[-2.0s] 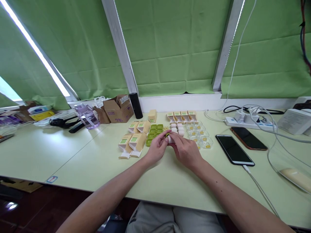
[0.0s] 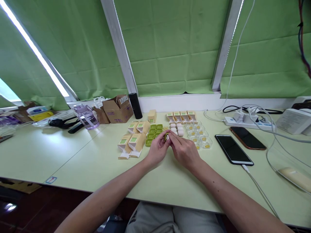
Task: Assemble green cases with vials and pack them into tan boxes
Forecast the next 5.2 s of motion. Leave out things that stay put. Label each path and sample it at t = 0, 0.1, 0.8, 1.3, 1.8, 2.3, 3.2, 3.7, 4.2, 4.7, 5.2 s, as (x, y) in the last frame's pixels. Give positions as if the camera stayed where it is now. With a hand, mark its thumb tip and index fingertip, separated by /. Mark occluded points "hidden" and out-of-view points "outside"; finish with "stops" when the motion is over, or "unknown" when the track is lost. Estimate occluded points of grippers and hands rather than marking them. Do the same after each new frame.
green cap with ring handle: (166, 136) (166, 136) (169, 135) (173, 137) (170, 137) (167, 133) (160, 130) (160, 129) (159, 130) (161, 130) (163, 131)
small white vial: (168, 137) (168, 137) (173, 133) hidden hidden hidden (164, 133) (163, 132) (162, 131) (163, 132) (165, 134)
clear plastic case with yellow spot: hidden hidden hidden hidden hidden hidden (170, 150) (169, 150) (177, 135) (178, 134) (172, 138)
left hand: (172, 139)/(171, 131) (172, 139)/(170, 130) (168, 138)/(167, 128) (167, 142)/(173, 132) (169, 142)/(171, 130) (169, 137)/(167, 131) (163, 132)/(163, 132) (161, 131)/(161, 132) (159, 130)/(161, 133) (159, 130)/(162, 134) (163, 132)/(164, 133)
right hand: (173, 142)/(167, 134) (172, 141)/(167, 133) (172, 139)/(174, 130) (176, 132)/(175, 134) (179, 131)/(176, 139) (181, 137)/(180, 140) (176, 155)/(174, 153) (177, 155)/(167, 143) (181, 132)/(176, 132) (178, 137)/(178, 129) (170, 144)/(173, 133)

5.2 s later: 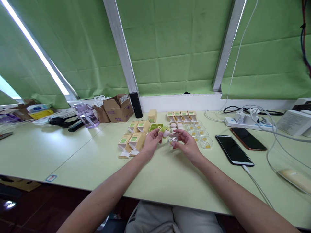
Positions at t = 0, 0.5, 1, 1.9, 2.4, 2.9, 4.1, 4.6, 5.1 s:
green cap with ring handle: (164, 130) (164, 132) (167, 135) (167, 137) (172, 134) (173, 134) (175, 131) (172, 135) (168, 139)
left hand: (163, 132)/(164, 133) (165, 133)/(165, 132) (169, 138)/(167, 133) (169, 142)/(167, 135) (172, 142)/(166, 132) (173, 143)/(168, 132) (169, 137)/(166, 131) (173, 142)/(167, 129) (173, 145)/(171, 135)
right hand: (170, 143)/(174, 132) (170, 143)/(175, 133) (169, 143)/(174, 133) (169, 145)/(171, 134) (173, 139)/(176, 130) (174, 138)/(175, 131) (181, 133)/(181, 128) (175, 140)/(182, 127) (176, 143)/(179, 128)

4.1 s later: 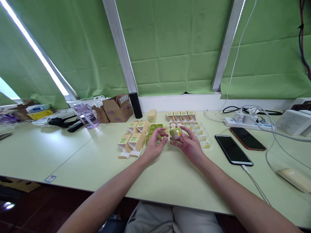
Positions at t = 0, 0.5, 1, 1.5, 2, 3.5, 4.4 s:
green cap with ring handle: (175, 131) (172, 135) (168, 139) (172, 144) (174, 148) stops
clear plastic case with yellow spot: (175, 136) (174, 137) (174, 139) (175, 146) (175, 154) stops
tan box with green label: (170, 116) (170, 116) (170, 116) (170, 116) (170, 116) hidden (178, 118)
left hand: (168, 137)/(165, 131) (172, 143)/(167, 130) (173, 145)/(170, 135) (175, 152)/(173, 141) (177, 156)/(176, 146) unknown
right hand: (181, 133)/(181, 128) (175, 140)/(182, 127) (176, 143)/(179, 128) (186, 136)/(188, 126) (186, 137)/(187, 126) (187, 134)/(188, 125) (179, 129)/(183, 125)

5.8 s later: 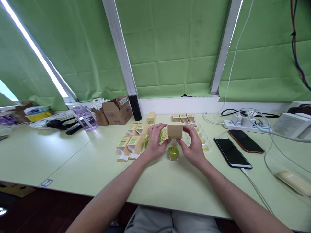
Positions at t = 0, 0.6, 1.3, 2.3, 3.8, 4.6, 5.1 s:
tan box with green label: (175, 131) (169, 140) (163, 133) (168, 131) (172, 133) stops
left hand: (169, 138)/(167, 126) (169, 141)/(167, 132) (167, 138)/(161, 126) (165, 132)/(167, 123) (170, 138)/(169, 129) stops
right hand: (179, 139)/(181, 127) (183, 143)/(174, 133) (183, 139)/(183, 128) (183, 140)/(176, 130) stops

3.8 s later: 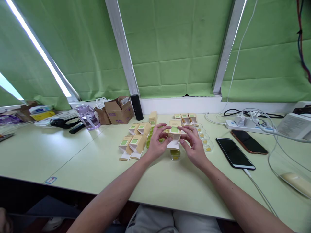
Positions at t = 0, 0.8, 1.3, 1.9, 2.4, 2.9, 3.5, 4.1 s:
left hand: (172, 138)/(171, 129) (173, 137)/(171, 130) (173, 139)/(173, 129) (177, 144)/(174, 126) (172, 138)/(169, 127) stops

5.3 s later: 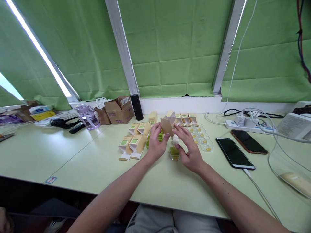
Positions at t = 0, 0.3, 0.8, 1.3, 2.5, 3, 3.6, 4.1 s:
green cap with ring handle: (174, 151) (174, 151) (175, 150) (179, 149) (188, 130) (181, 133) stops
clear plastic case with yellow spot: (174, 157) (174, 157) (175, 157) (179, 155) (182, 131) (175, 135) (175, 135) (177, 138)
tan box with green label: (168, 124) (163, 127) (164, 135) (167, 144) (169, 145) (174, 150) stops
left hand: (169, 133)/(168, 126) (168, 131)/(160, 123) (166, 140)/(163, 131) (166, 152)/(166, 135) (168, 141)/(171, 132) (173, 147)/(175, 134) (174, 139)/(174, 135) (171, 143)/(174, 133)
right hand: (178, 145)/(172, 130) (178, 147)/(170, 137) (178, 156)/(176, 149) (182, 153)/(181, 147) (187, 134)/(190, 128) (182, 139)/(182, 130) stops

